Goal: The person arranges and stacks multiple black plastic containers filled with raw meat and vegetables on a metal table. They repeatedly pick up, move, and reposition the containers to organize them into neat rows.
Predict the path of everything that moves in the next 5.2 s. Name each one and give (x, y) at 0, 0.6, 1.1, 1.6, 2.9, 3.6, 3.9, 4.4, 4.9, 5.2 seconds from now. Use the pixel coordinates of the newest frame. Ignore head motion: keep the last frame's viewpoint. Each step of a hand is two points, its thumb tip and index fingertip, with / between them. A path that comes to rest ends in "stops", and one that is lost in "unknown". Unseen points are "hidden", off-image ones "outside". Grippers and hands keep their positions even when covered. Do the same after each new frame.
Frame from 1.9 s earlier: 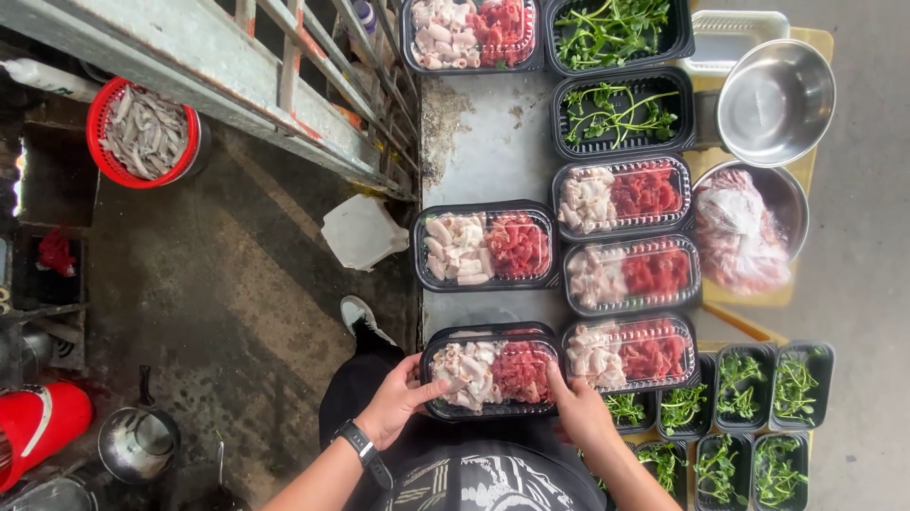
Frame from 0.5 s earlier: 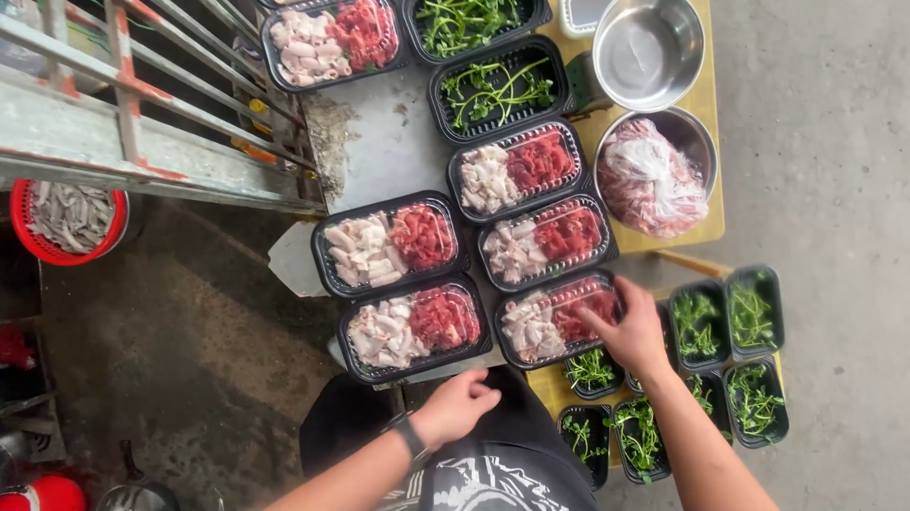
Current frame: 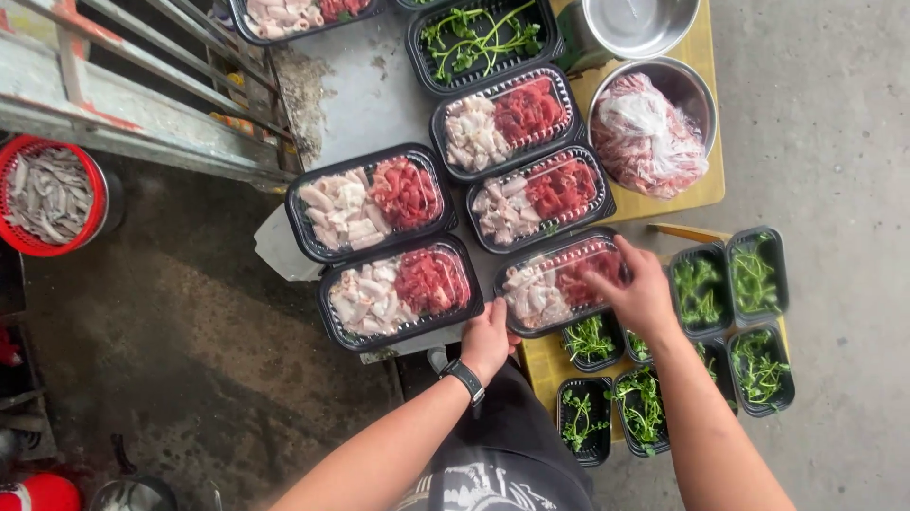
lidded black container of raw meat: (563, 282) (566, 278) (578, 283) (590, 282) (570, 277) (570, 277) (574, 279) (582, 309) (441, 313) (408, 296)
left hand: (500, 299)/(513, 314) (505, 303)/(513, 316) (534, 278)/(530, 286) (586, 307)/(594, 270) (521, 328)/(510, 315) (533, 333)/(517, 318) (531, 334)/(517, 313) (544, 318)/(525, 329) (372, 345)/(370, 350) (335, 325)/(337, 327)
right hand: (582, 281)/(615, 240) (592, 274)/(613, 239) (596, 270)/(627, 239) (602, 270)/(630, 251) (591, 290)/(636, 248) (597, 310)/(641, 251) (619, 289)/(642, 257) (630, 310)/(637, 293) (494, 302)/(495, 290) (462, 282)/(476, 261)

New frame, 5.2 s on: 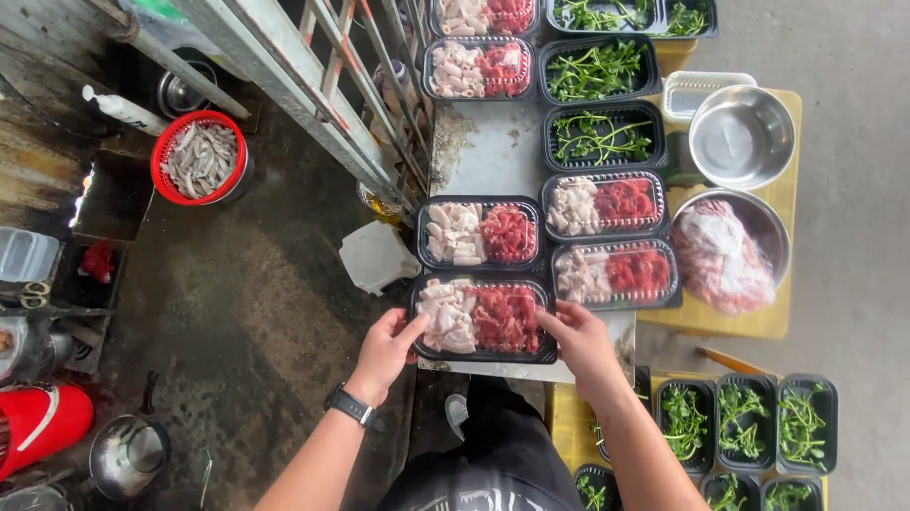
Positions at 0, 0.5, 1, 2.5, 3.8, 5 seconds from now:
lidded black container of raw meat: (482, 317) (483, 317) (501, 318) stops
lidded black container of raw meat: (614, 274) (614, 274) (614, 274) (638, 340) (646, 358) (649, 352)
left hand: (428, 315)/(423, 321) (435, 275)/(440, 270) (415, 270)/(415, 274) (576, 341)/(564, 319) (580, 318)/(571, 319) (593, 366)/(588, 366)
right hand: (539, 313)/(551, 302) (558, 303)/(549, 310) (594, 298)/(583, 311) (667, 357)/(691, 342) (700, 345)/(698, 344) (706, 349)/(700, 351)

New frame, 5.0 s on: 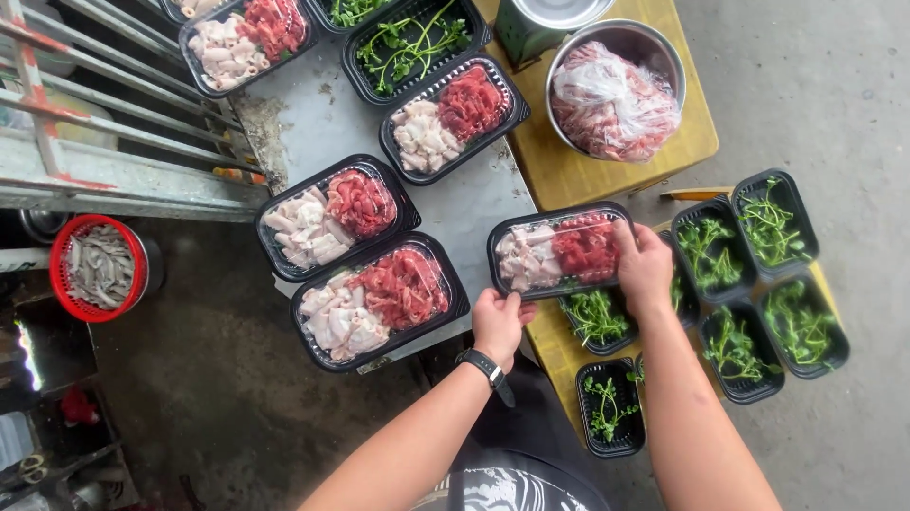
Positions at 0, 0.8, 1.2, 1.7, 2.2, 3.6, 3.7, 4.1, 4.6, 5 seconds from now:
lidded black container of raw meat: (375, 301) (375, 301) (375, 301) (375, 301) (375, 301) (247, 306) (250, 309) (310, 280) (327, 289) (258, 346)
lidded black container of raw meat: (562, 251) (542, 251) (540, 252) (540, 250) (540, 250) (527, 192) (551, 193) (508, 191) (467, 190) (339, 214)
left hand: (517, 293)/(515, 294) (564, 260)/(536, 279) (559, 262)/(532, 285) (557, 260)/(533, 283) (558, 258)/(537, 282) (307, 321)/(278, 343) (211, 319)/(183, 330) (242, 276)/(283, 245) (290, 261)/(303, 265) (225, 320)/(248, 297)
right hand: (604, 225)/(605, 227) (610, 240)/(603, 245) (611, 245)/(606, 240) (605, 280)/(604, 226) (594, 296)/(615, 238) (545, 146)/(537, 129) (568, 141)/(555, 137) unknown

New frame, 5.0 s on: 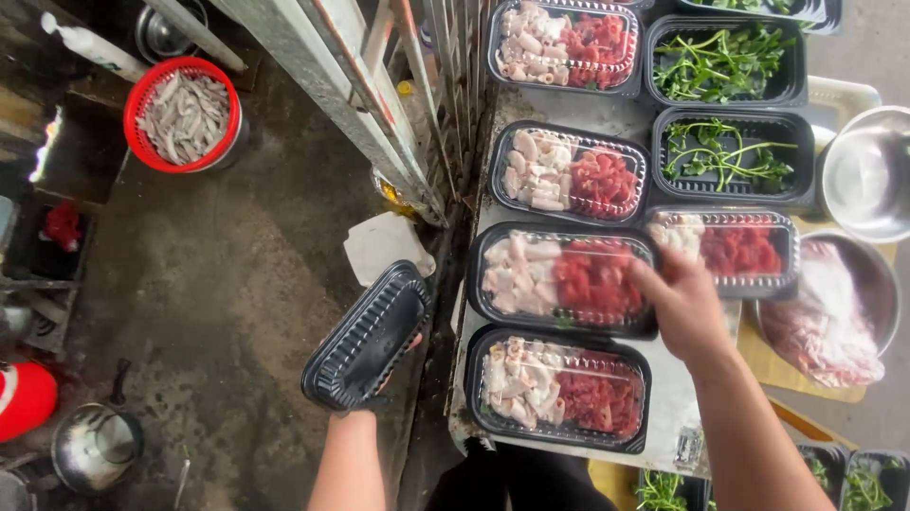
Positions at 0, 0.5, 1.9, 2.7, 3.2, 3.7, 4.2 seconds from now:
lidded black container of raw meat: (367, 336) (487, 419) (678, 301) stops
lidded black container of raw meat: (569, 173) (569, 173) (544, 171) (755, 383) (701, 389) stops
lidded black container of raw meat: (722, 250) (722, 250) (722, 250) (722, 250) (722, 248) (727, 259) (667, 150)
left hand: (381, 309)/(404, 292) (468, 487)/(454, 419) (525, 132)/(495, 125) (876, 337)/(827, 292) (743, 230)/(671, 201) (741, 232)/(690, 221) (671, 99)/(623, 72)
right hand: (613, 273)/(624, 258) outside/(605, 425) (668, 201)/(667, 196) (819, 457)/(835, 441) (880, 342)/(870, 343) (846, 258)/(837, 271) (788, 129)/(789, 152)

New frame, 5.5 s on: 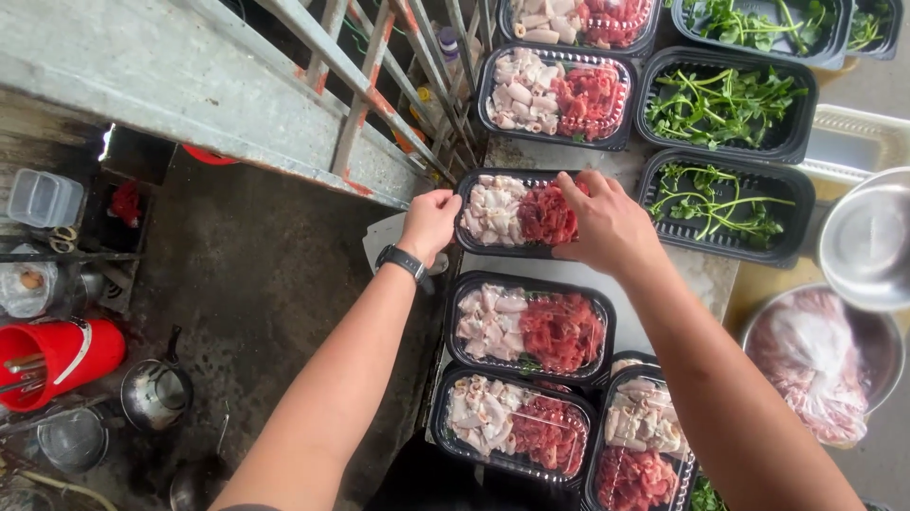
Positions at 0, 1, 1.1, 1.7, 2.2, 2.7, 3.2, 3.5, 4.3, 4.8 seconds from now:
lidded black container of raw meat: (526, 213) (531, 213) (531, 214) (535, 214) (533, 217) (531, 215) (537, 207) (633, 258) (669, 431) (669, 431)
left hand: (458, 198)/(462, 195) (531, 254)/(548, 180) (532, 253)/(548, 180) (530, 255)/(549, 179) (529, 255)/(547, 180) (459, 239)/(457, 224) (470, 234)/(475, 207) (597, 240)/(591, 210) (683, 365)/(670, 312) (526, 80)/(479, 73)
right hand: (555, 256)/(560, 182) (607, 250)/(607, 225) (608, 251)/(608, 228) (605, 214)/(603, 179) (600, 186)/(589, 171) (584, 203)/(612, 185) (586, 210)/(613, 203) (747, 324)/(761, 305) outside (640, 181)/(652, 170)

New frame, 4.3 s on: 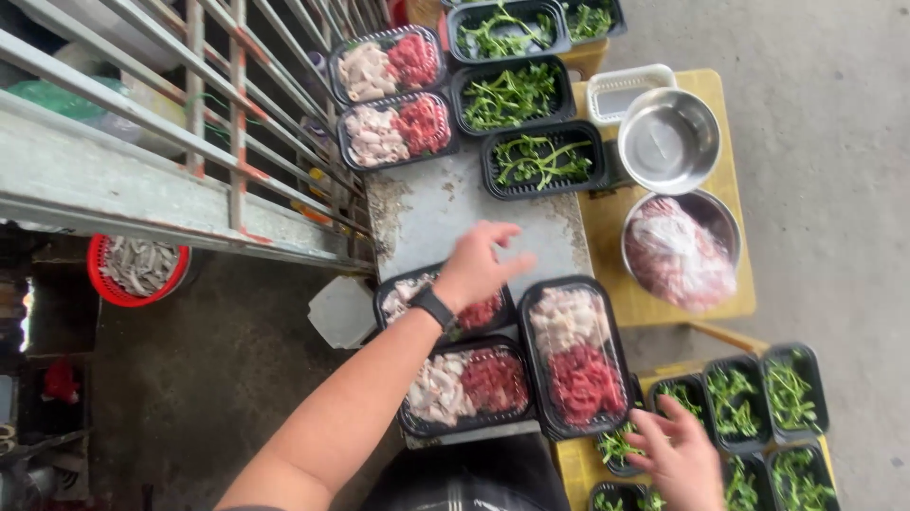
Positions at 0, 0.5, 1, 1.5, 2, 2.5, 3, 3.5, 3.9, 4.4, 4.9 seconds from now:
lidded black container of raw meat: (397, 131) (399, 130) (401, 159) (410, 197) (413, 200) (411, 198) (415, 198) (418, 194) (413, 190) (446, 365) (453, 405)
left hand: (527, 256)/(516, 230) (367, 122)/(335, 131) (373, 155)/(353, 160) (360, 194)/(361, 194) (359, 210)/(361, 208) (370, 233)/(364, 217) (363, 193)/(366, 185) (365, 178)/(366, 182) (376, 203)/(360, 206) (407, 381)/(380, 369) (418, 423)/(400, 413)
right hand: (636, 408)/(659, 395) (470, 157)/(479, 148) (429, 162)/(453, 151) (426, 217)/(413, 161) (438, 214)/(419, 163) (436, 216)/(421, 165) (436, 212)/(419, 164) (445, 193)/(445, 143) (437, 180)/(456, 162) (479, 381)/(509, 326) (507, 461)/(519, 399)

